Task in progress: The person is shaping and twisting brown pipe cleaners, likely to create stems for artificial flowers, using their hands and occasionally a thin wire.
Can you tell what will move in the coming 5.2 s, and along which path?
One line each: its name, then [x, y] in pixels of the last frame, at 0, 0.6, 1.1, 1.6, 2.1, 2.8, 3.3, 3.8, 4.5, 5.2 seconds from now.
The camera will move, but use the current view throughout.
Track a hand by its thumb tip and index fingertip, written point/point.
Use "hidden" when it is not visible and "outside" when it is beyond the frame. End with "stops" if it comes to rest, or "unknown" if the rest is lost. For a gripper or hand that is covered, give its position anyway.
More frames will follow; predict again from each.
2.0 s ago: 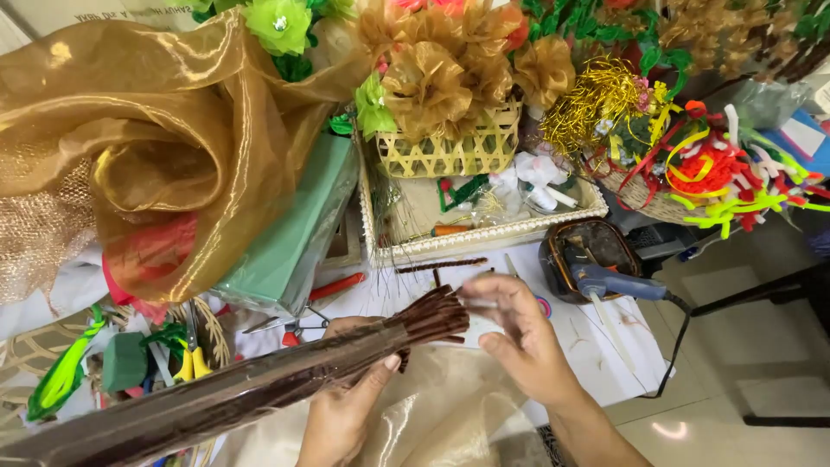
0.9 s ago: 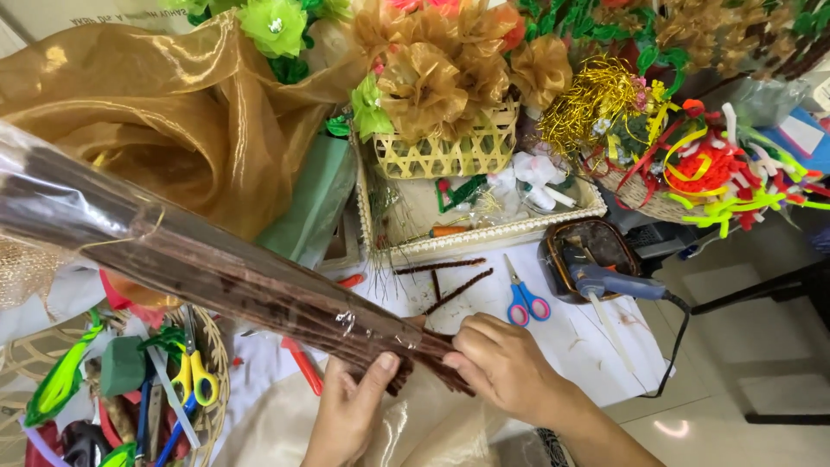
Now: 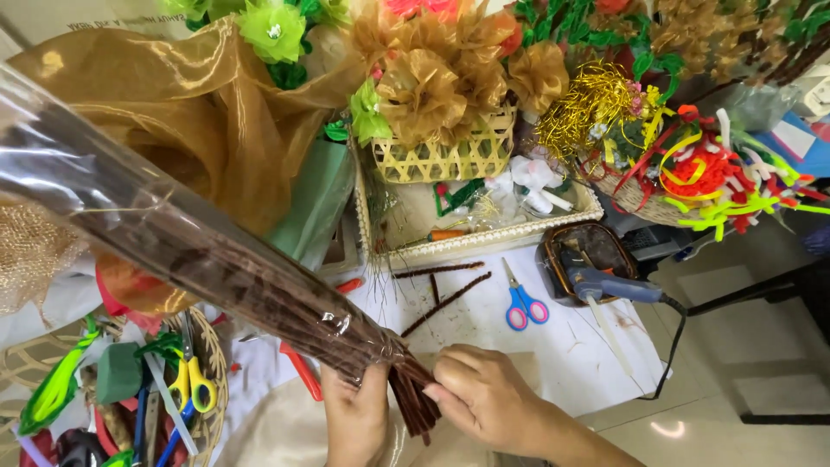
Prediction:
plastic pack of brown pipe cleaners: [207, 253] [229, 241] [235, 221] [531, 217] [653, 240] [677, 255] [722, 276] [826, 307] [792, 228] [789, 169]
long brown pipe cleaner: hidden hidden hidden hidden hidden hidden [448, 306] [393, 305] [401, 247] [402, 250]
left hand: [384, 355]/[375, 351] [375, 350]/[368, 330] [371, 355]/[379, 338] [450, 362]/[492, 320] [456, 326]/[442, 309] [460, 351]/[446, 356] [449, 351]/[446, 347] [365, 325]/[376, 334] [348, 317]/[358, 319] [351, 319]/[362, 326]
right hand: [428, 384]/[457, 392] [419, 406]/[445, 414] [426, 421]/[458, 422] [517, 294]/[467, 219] [627, 229]/[633, 185] [659, 240]/[669, 214] [697, 259]/[716, 228] outside [746, 226]/[803, 212] [716, 118]/[771, 78]

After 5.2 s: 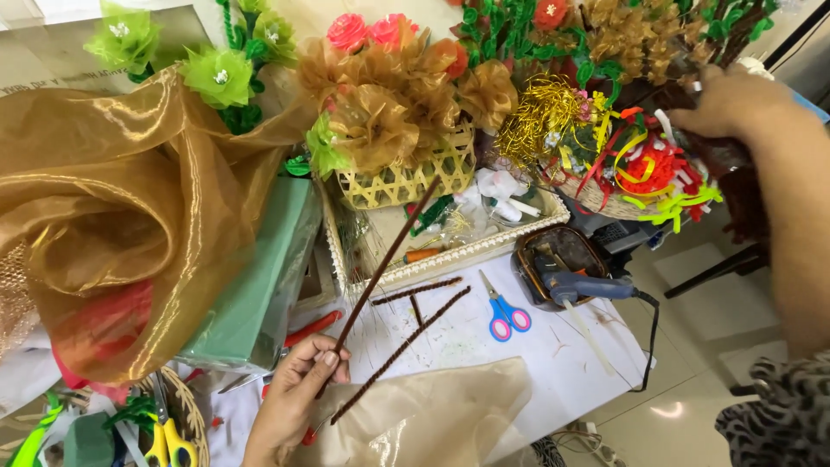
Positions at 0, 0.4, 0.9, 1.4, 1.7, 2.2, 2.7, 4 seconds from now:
plastic pack of brown pipe cleaners: [730, 158] [714, 155] [683, 152] stops
long brown pipe cleaner: [377, 276] [373, 276] [370, 274] [365, 279] [396, 285] [405, 282] [455, 234] [478, 254]
brown pipe cleaner piece: hidden hidden [732, 66] [627, 166] [562, 227] [453, 332] [436, 341] [436, 341]
twisted brown pipe cleaner stem: [398, 352] [398, 352] [398, 352] [398, 352] [398, 352] [398, 352] [394, 342] [375, 317]
left hand: [333, 354]/[346, 358] [333, 353]/[344, 356] [331, 354]/[344, 357] [330, 350]/[343, 342] [338, 355]/[346, 350] [342, 353]/[351, 345] [336, 333]/[350, 321] [386, 335]/[396, 327]
right hand: [660, 115]/[703, 74] [630, 101]/[663, 70] [760, 49]/[770, 44] [798, 140]/[779, 137] [561, 337]/[537, 322] [430, 369]/[429, 356] [426, 323]/[413, 312] [466, 256]/[442, 270]

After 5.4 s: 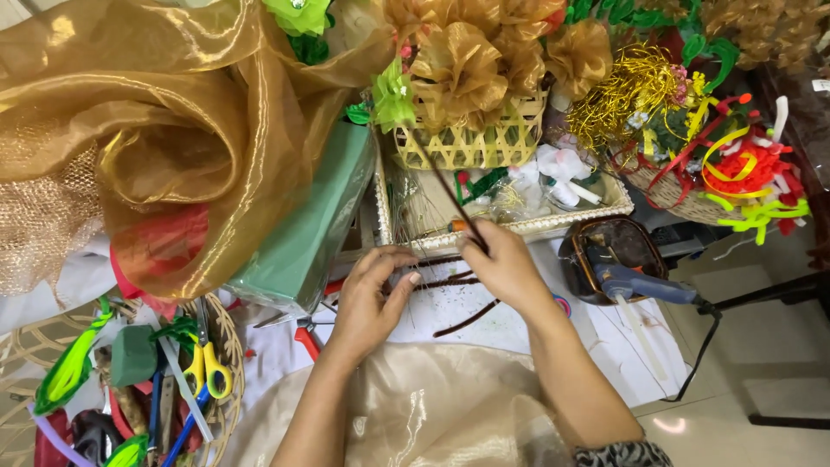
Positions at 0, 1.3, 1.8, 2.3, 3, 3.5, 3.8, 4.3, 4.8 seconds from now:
long brown pipe cleaner: [476, 236] [460, 226] [476, 217] [534, 208] [511, 216] [460, 243] [468, 236] [488, 236] [471, 256]
thin silver wire: [434, 262] [434, 218] [434, 214] [413, 194] [364, 198] [444, 222] [452, 221] [452, 225] [439, 243]
left hand: [415, 273]/[418, 261] [345, 179]/[386, 168] [314, 172]/[354, 162] [282, 173]/[318, 154] [232, 180]/[271, 155] [359, 181]/[393, 174] [361, 183]/[395, 180] [351, 180]/[388, 182] [344, 176]/[375, 174]
right hand: [458, 247]/[461, 246] [469, 231]/[467, 235] [474, 222]/[465, 223] [507, 207]/[503, 210] [505, 219]/[491, 209] [484, 245]/[463, 232] [497, 239]/[475, 226] [496, 240]/[480, 231] [480, 272]/[476, 274]

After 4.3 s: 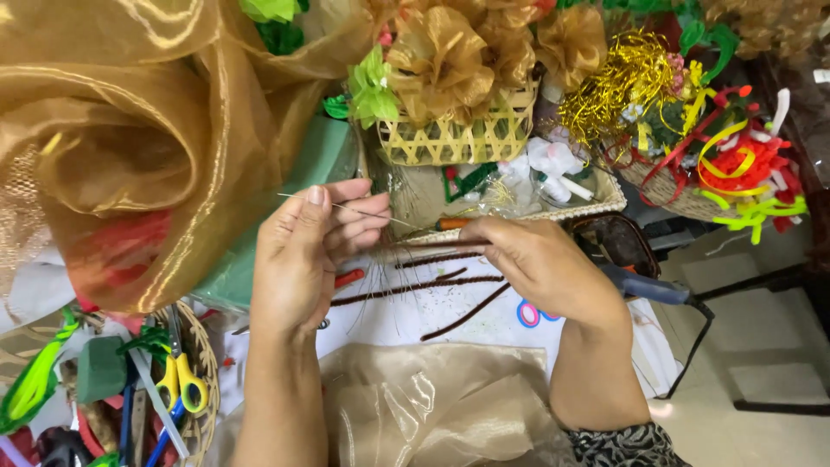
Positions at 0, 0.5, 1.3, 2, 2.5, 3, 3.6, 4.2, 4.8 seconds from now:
long brown pipe cleaner: [473, 243] [455, 266] [422, 234] [428, 225] [429, 238] [465, 250] [461, 244] [460, 285] [446, 299]
thin silver wire: [434, 232] [420, 253] [422, 249] [428, 241] [443, 249] [525, 296] [559, 287] [584, 286] [600, 278]
left hand: [322, 188]/[365, 187] [314, 183]/[351, 178] [363, 193]/[391, 199] [329, 188]/[361, 191] [328, 198]/[356, 184] [398, 202]/[421, 195] [381, 198]/[392, 185] [399, 212]/[391, 202] [390, 209]/[393, 198]
right hand: [482, 247]/[465, 237] [464, 284]/[461, 283] [430, 245]/[442, 265] [439, 237]/[428, 258] [436, 248]/[447, 264] [432, 259]/[427, 197] [452, 234]/[436, 222] [464, 223]/[445, 212] [466, 218]/[442, 213]

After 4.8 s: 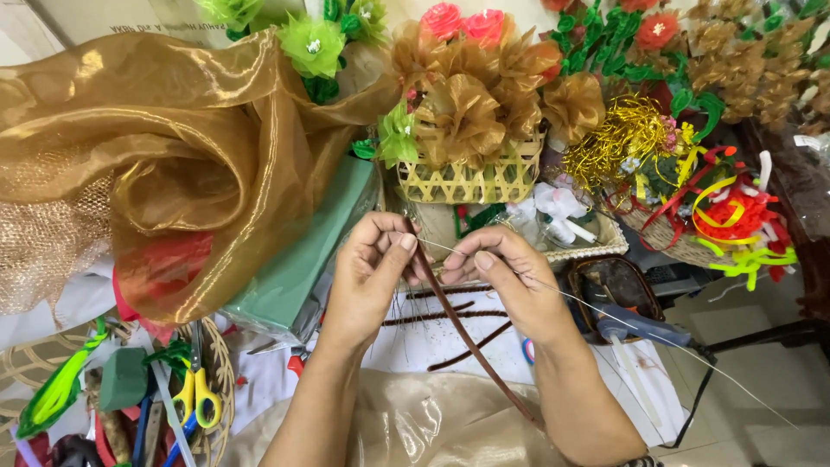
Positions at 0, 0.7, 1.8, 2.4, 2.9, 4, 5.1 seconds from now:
long brown pipe cleaner: [459, 327] [447, 338] [481, 341] [481, 347] [495, 344] [495, 348] [485, 352]
thin silver wire: [603, 313] [600, 321] [548, 314] [539, 320] [567, 310] [558, 316] [535, 329]
left hand: [411, 240]/[414, 231] [403, 237]/[408, 229] [421, 249]/[428, 243] [412, 239]/[428, 250] [427, 259]/[436, 246] [434, 257]/[432, 245] [427, 266]/[435, 265]
right hand: [480, 252]/[458, 247] [472, 260]/[452, 250] [456, 252]/[453, 255] [447, 259]/[447, 259] [460, 255]/[456, 259] [454, 263]/[440, 248] [448, 265]/[429, 259]

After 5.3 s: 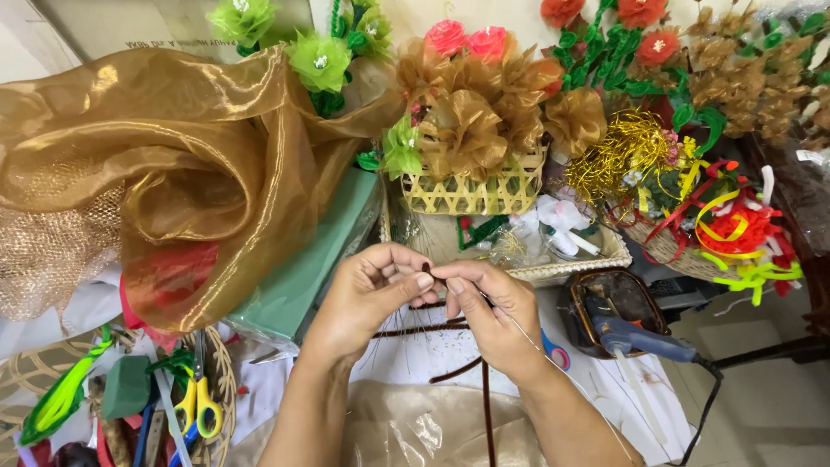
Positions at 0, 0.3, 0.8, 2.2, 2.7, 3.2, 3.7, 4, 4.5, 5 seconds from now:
long brown pipe cleaner: [485, 363] [489, 361] [493, 360] [497, 362] [489, 372] [507, 363] [486, 369] [502, 361] [491, 357] [463, 360]
thin silver wire: [542, 350] [544, 339] [557, 328] [551, 327] [534, 372] [622, 322] [568, 365] [537, 390] [545, 364] [559, 349]
left hand: [431, 281]/[431, 266] [436, 275]/[435, 263] [439, 280]/[444, 286] [452, 272]/[436, 279] [444, 277]/[441, 279] [446, 289]/[448, 296] [422, 261]/[423, 282] [425, 255]/[428, 271] [401, 244]/[407, 256] [402, 247]/[407, 259]
right hand: [452, 279]/[432, 273] [457, 273]/[439, 267] [462, 272]/[445, 269] [477, 268]/[458, 264] [468, 279]/[451, 273] [462, 284]/[444, 281] [445, 300]/[431, 281] [439, 287]/[453, 275] [454, 279]/[454, 278] [460, 296]/[460, 292]

